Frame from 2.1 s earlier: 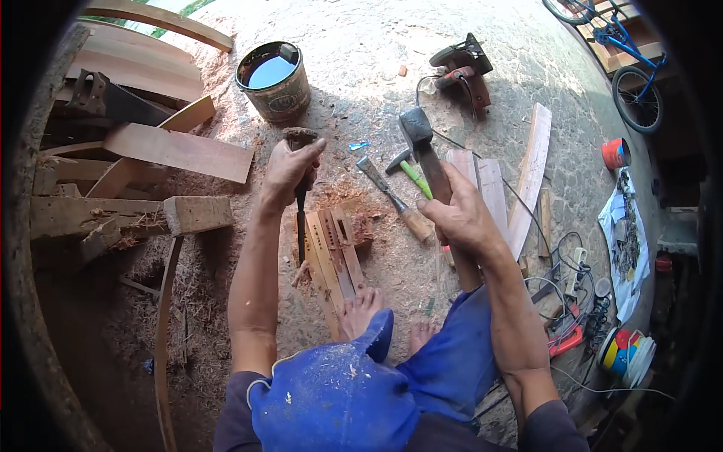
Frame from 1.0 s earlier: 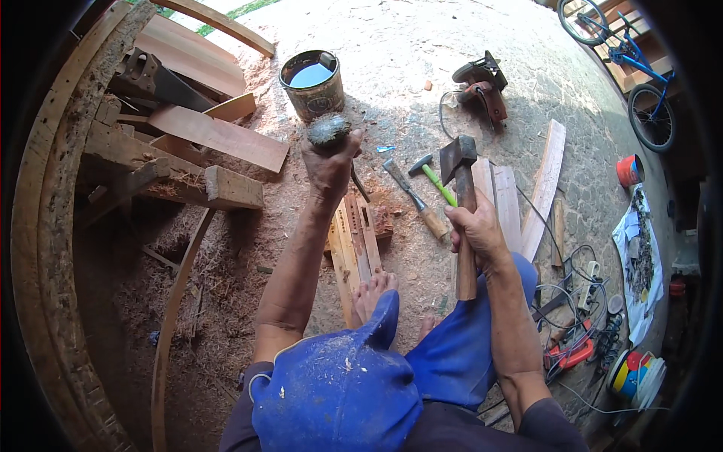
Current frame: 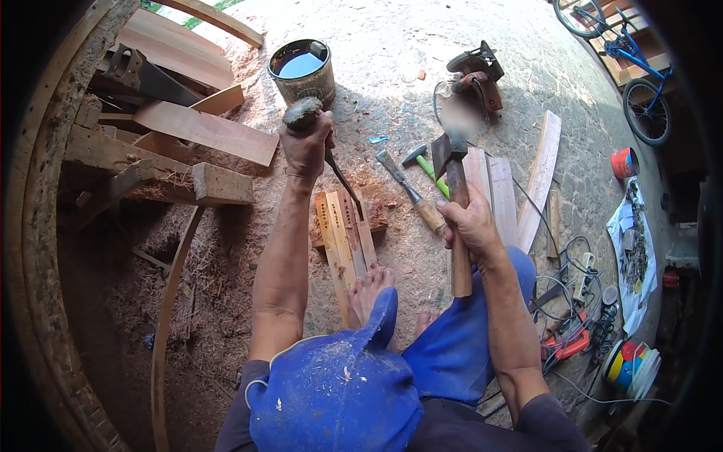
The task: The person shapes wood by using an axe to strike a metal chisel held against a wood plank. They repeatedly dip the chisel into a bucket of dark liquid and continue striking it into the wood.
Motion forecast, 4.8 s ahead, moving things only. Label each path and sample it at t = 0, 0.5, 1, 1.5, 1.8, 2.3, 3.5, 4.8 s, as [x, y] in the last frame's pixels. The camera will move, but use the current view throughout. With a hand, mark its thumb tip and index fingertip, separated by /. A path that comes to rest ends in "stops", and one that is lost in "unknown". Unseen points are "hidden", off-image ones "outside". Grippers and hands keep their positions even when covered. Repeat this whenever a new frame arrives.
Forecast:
axe with wooden handle: [458, 188] [453, 188] [438, 183] [377, 148] [475, 37] [384, 89] [439, 28] [391, 153]
long metal chisel with mushroomed handle: [320, 145] [329, 151] [354, 135] [349, 161] [344, 138] [337, 144] [342, 159] [340, 160]
left hand: [336, 113]/[332, 118] [346, 124]/[344, 134] [371, 127]/[368, 122] [372, 126]/[363, 114] [366, 125]/[362, 116] [368, 137]/[361, 133] [370, 149]/[362, 150] [342, 116]/[342, 121]
right hand: [440, 203]/[446, 193] [435, 203]/[440, 192] [425, 199]/[432, 161] [413, 179]/[400, 134] [429, 81]/[443, 20] [420, 143]/[422, 68] [445, 124]/[465, 29] [404, 182]/[395, 146]

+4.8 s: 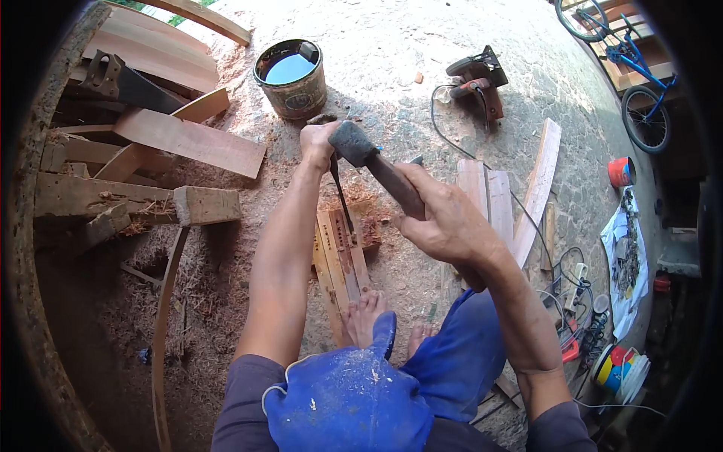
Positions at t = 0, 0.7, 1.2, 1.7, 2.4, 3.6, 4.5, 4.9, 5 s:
axe with wooden handle: [393, 183] [460, 209] [461, 218] [457, 220] [455, 225] [460, 230] [398, 222] [421, 200] [392, 229]
long metal chisel with mushroomed handle: [334, 172] [338, 182] [332, 183] [309, 190] [360, 170] [331, 192] [356, 219] [346, 194] [351, 219]
left hand: [337, 125]/[338, 130] [378, 171]/[365, 169] [353, 156]/[345, 168] [325, 155]/[323, 171] [380, 160]/[370, 166] [345, 168]/[339, 181] [383, 188]/[381, 174] [370, 185]/[360, 175] [382, 185]/[371, 169]
right hand: [406, 217]/[397, 174] [443, 231]/[447, 201] [440, 240]/[447, 202] [439, 241]/[443, 206] [438, 248]/[444, 208] [439, 254]/[446, 212] [426, 259]/[419, 207] [439, 267]/[454, 202] [428, 256]/[424, 202]

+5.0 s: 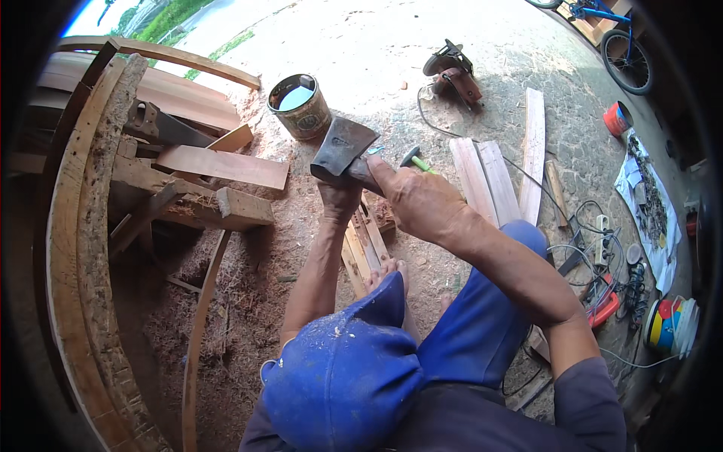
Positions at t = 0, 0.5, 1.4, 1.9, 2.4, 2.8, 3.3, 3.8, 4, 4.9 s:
axe with wooden handle: [361, 172] [339, 120] [334, 104] [381, 193] [329, 102] [322, 90] [334, 127] [328, 134] [369, 135] [434, 166]
long metal chisel with mushroomed handle: [346, 192] [342, 164] [334, 186] [354, 212] [337, 159] [334, 162] [345, 169] [341, 181] [342, 163] [305, 174]
left hand: [363, 160]/[352, 150] [356, 156]/[350, 150] [357, 173]/[347, 166] [364, 179]/[358, 171] [350, 132]/[346, 135] [339, 130]/[337, 131] [344, 133]/[341, 132] [343, 138]/[339, 139] [351, 137]/[338, 140] [330, 159]/[313, 148]
right hand: [398, 190]/[378, 146] [383, 166]/[358, 118] [382, 156]/[366, 79] [402, 222]/[386, 174] [359, 126]/[343, 91] [351, 114]/[341, 93] [363, 121]/[353, 117] [361, 141]/[349, 135] [376, 150]/[371, 128] [423, 186]/[424, 164]

